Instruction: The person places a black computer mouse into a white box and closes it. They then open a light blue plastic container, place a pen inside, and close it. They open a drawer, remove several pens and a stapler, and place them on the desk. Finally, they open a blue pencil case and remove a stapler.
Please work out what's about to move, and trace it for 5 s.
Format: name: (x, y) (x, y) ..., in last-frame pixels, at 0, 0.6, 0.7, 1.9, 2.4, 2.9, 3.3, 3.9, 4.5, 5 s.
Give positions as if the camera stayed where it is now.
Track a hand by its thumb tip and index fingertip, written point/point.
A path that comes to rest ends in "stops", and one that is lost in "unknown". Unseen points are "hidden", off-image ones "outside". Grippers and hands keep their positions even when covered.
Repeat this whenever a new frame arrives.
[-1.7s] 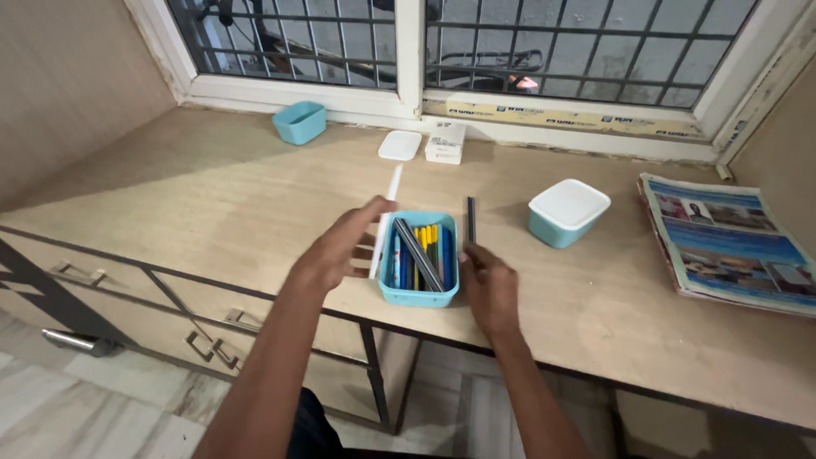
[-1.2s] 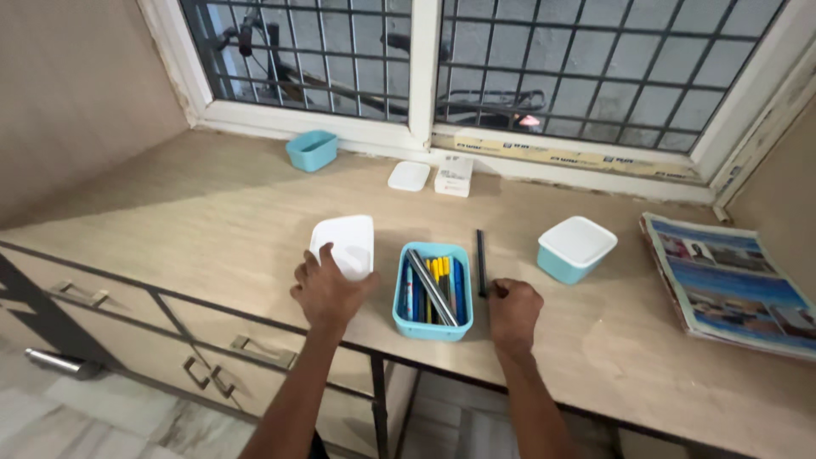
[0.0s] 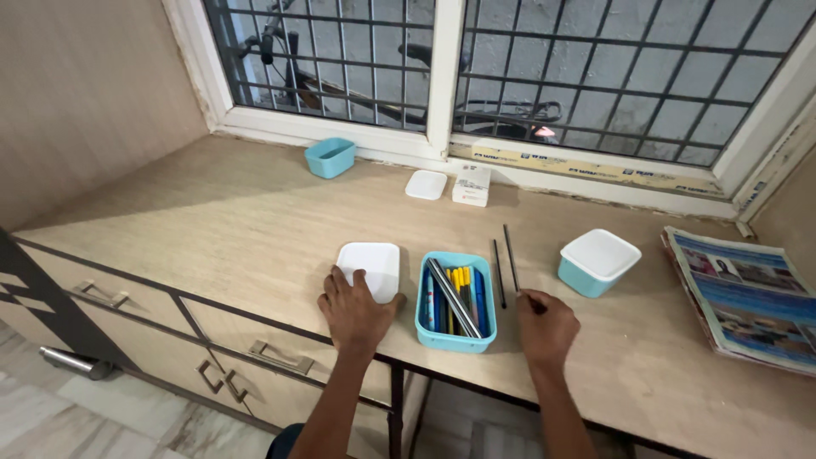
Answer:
large white lid: (369, 272) (367, 272) (367, 271) (367, 271) (366, 272) (368, 270) (369, 270) (366, 271) (367, 269) (430, 263)
thin dark pencil: (511, 259) (480, 259) (475, 263) (451, 291) hidden hidden hidden hidden hidden hidden
thin dark pencil: (498, 273) (498, 273) (498, 273) (498, 273) (498, 273) (497, 264) (482, 273) (448, 287) hidden hidden
left hand: (400, 298)/(356, 271) (401, 298)/(356, 271) (401, 298)/(356, 271) (403, 299)/(357, 273) (401, 297)/(358, 272) (402, 297)/(357, 271) (403, 299)/(357, 271) (402, 297)/(357, 270) (401, 295)/(358, 269) (459, 294)/(420, 270)
right hand: (523, 294)/(526, 289) (503, 304)/(500, 299) (501, 304)/(498, 298) (471, 316)/(471, 310) (512, 289)/(511, 274) (513, 290)/(516, 287) (505, 296)/(505, 291) (462, 321)/(467, 318) (495, 295)/(497, 280) (504, 287)/(496, 284)

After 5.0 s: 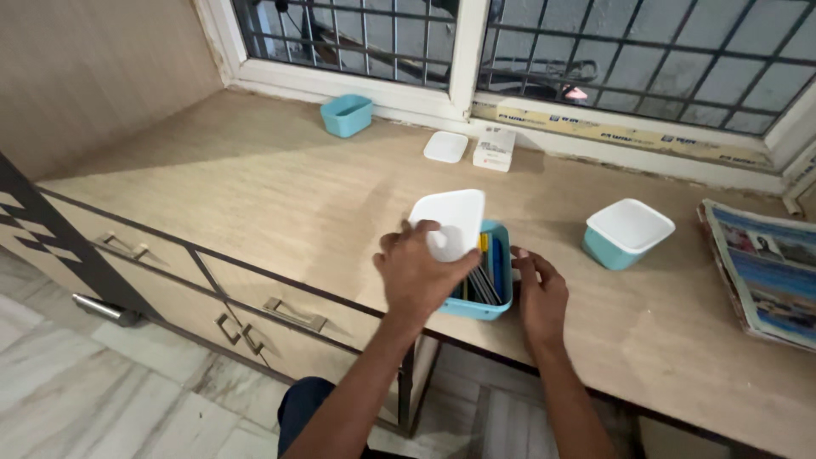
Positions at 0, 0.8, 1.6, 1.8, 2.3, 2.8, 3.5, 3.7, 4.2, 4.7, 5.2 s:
large light blue container of pens: (482, 274) (471, 274) (482, 283) (477, 278) (466, 270) (465, 263) (470, 263) (481, 273) (483, 263) (482, 266) (491, 263)
large white lid: (446, 226) (470, 256) (478, 260) (475, 254) (464, 249) (467, 242) (474, 244) (487, 254) (484, 240) (484, 243) (495, 239)
left hand: (476, 259)/(435, 233) (506, 307)/(469, 250) (457, 315)/(468, 262) (450, 296)/(463, 254) (429, 276)/(436, 253) (434, 257)/(418, 224) (450, 284)/(433, 209) (448, 261)/(473, 232) (466, 277)/(457, 240) (462, 273)/(457, 244) (469, 283)/(482, 218)
right hand: (524, 254)/(514, 250) (536, 250)/(511, 257) (516, 254)/(519, 233) (499, 259)/(516, 232) (459, 299)/(512, 234) (475, 285)/(505, 252) (474, 284)/(503, 259) (475, 290)/(512, 251) (483, 287)/(528, 242) (485, 281)/(513, 251) (491, 286)/(512, 255)

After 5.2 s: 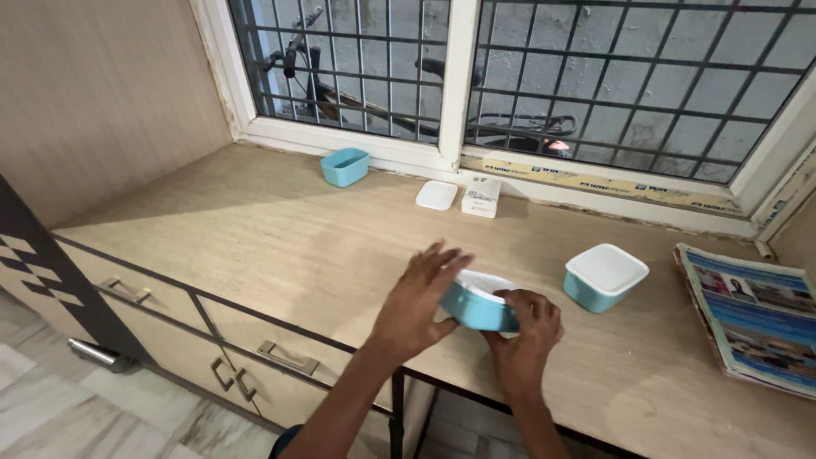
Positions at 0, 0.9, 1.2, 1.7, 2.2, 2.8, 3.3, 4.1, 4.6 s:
large light blue container of pens: (479, 306) (472, 307) (471, 320) (463, 312) (450, 311) (457, 318) (518, 349) outside outside
large white lid: (482, 283) (472, 288) (476, 302) (465, 293) (451, 292) (459, 296) (522, 320) (777, 438) outside
left hand: (458, 325)/(468, 263) (431, 319)/(433, 287) (441, 322)/(450, 291) (435, 317)/(430, 293) (423, 325)/(423, 292) (430, 323)/(427, 293) (480, 348)/(493, 323) outside/(725, 426) outside/(782, 443)
right hand: (481, 328)/(499, 298) (467, 324)/(517, 289) (461, 331)/(499, 306) (464, 331)/(508, 288) (474, 328)/(487, 286) (476, 343)/(506, 281) (555, 342)/(580, 323) outside outside

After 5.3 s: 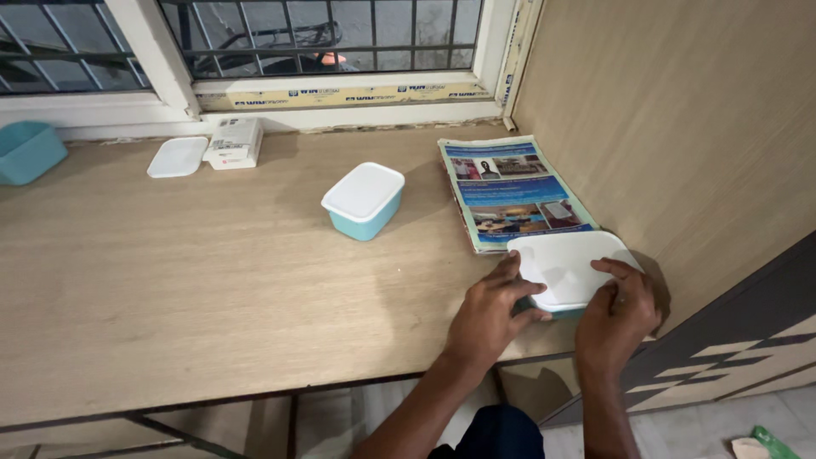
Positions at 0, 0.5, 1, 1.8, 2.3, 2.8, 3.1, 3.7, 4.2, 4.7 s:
small blue container with white lid: (363, 200) (363, 200) (363, 200) (365, 198) (452, 182) (589, 245) (607, 253) (615, 247) (615, 249) hidden
left hand: (548, 321)/(542, 287) (492, 321)/(497, 269) (389, 266)/(318, 204) (375, 232)/(350, 197) (455, 233)/(426, 184) (569, 291)/(561, 232) (582, 295)/(575, 239) (590, 305)/(580, 213) (366, 227)/(348, 183) (236, 227)/(177, 199)
right hand: (615, 288)/(601, 266) (582, 284)/(587, 270) (437, 257)/(450, 235) (439, 249)/(442, 238) (459, 259)/(456, 243) (448, 261)/(450, 253) (452, 258)/(454, 255) (440, 260)/(439, 253) (428, 260)/(428, 251) (351, 242)/(373, 239)

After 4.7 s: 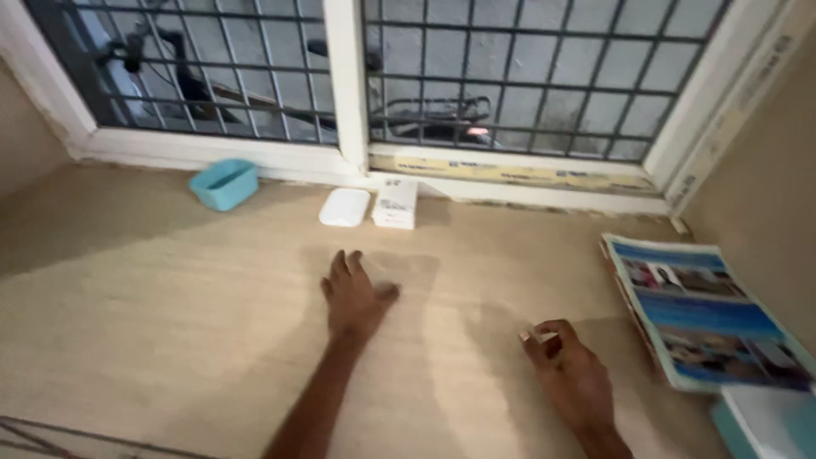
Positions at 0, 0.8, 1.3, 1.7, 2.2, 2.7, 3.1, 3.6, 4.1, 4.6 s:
small empty blue container: (224, 184) (224, 184) (224, 184) (224, 184) (224, 184) (224, 184) (224, 184) (225, 191) (298, 215) (430, 305)
small white lid: (344, 207) (344, 207) (349, 217) (344, 220) (337, 212) (460, 244) (491, 263) (498, 264) (450, 234) (499, 258)
left hand: (399, 288)/(353, 252) (362, 230)/(335, 195) (361, 234)/(339, 225) (353, 239)/(333, 224) (350, 223)/(304, 209) (430, 246)/(428, 232) (381, 219)/(365, 197) (226, 210)/(212, 196) (285, 244)/(284, 230) (423, 341)/(421, 330)
right hand: (524, 336)/(541, 336) (433, 272)/(444, 286) (445, 281)/(449, 290) (447, 274)/(449, 283) (456, 261)/(448, 265) (439, 249)/(434, 244) (476, 244)/(490, 241) (473, 246)/(485, 248) (461, 233)/(461, 235) (498, 265)/(503, 255)

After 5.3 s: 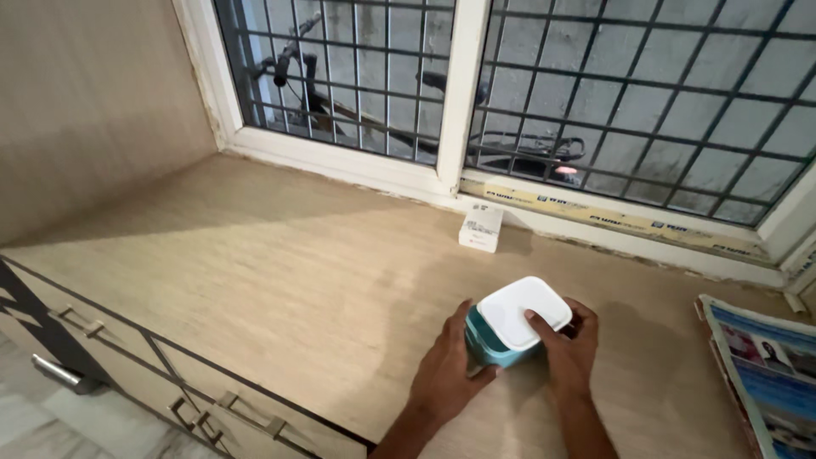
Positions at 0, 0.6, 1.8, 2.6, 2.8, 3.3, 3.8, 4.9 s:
small empty blue container: (502, 339) (508, 343) (486, 324) (490, 331) (490, 332) (480, 306) (485, 313) (469, 303)
small white lid: (523, 311) (508, 313) (486, 298) (492, 298) (493, 299) (475, 272) (481, 277) (462, 258)
left hand: (498, 372)/(463, 298) (507, 370)/(469, 301) (456, 307)/(458, 304) (490, 338)/(455, 292) (491, 345)/(457, 293) (474, 337)/(439, 295) (492, 357)/(435, 280) (476, 347)/(429, 290)
right hand: (531, 314)/(565, 299) (523, 312)/(555, 295) (479, 347)/(516, 290) (483, 339)/(519, 299) (484, 343)/(521, 301) (493, 328)/(521, 287) (491, 336)/(519, 286) (473, 347)/(488, 306)

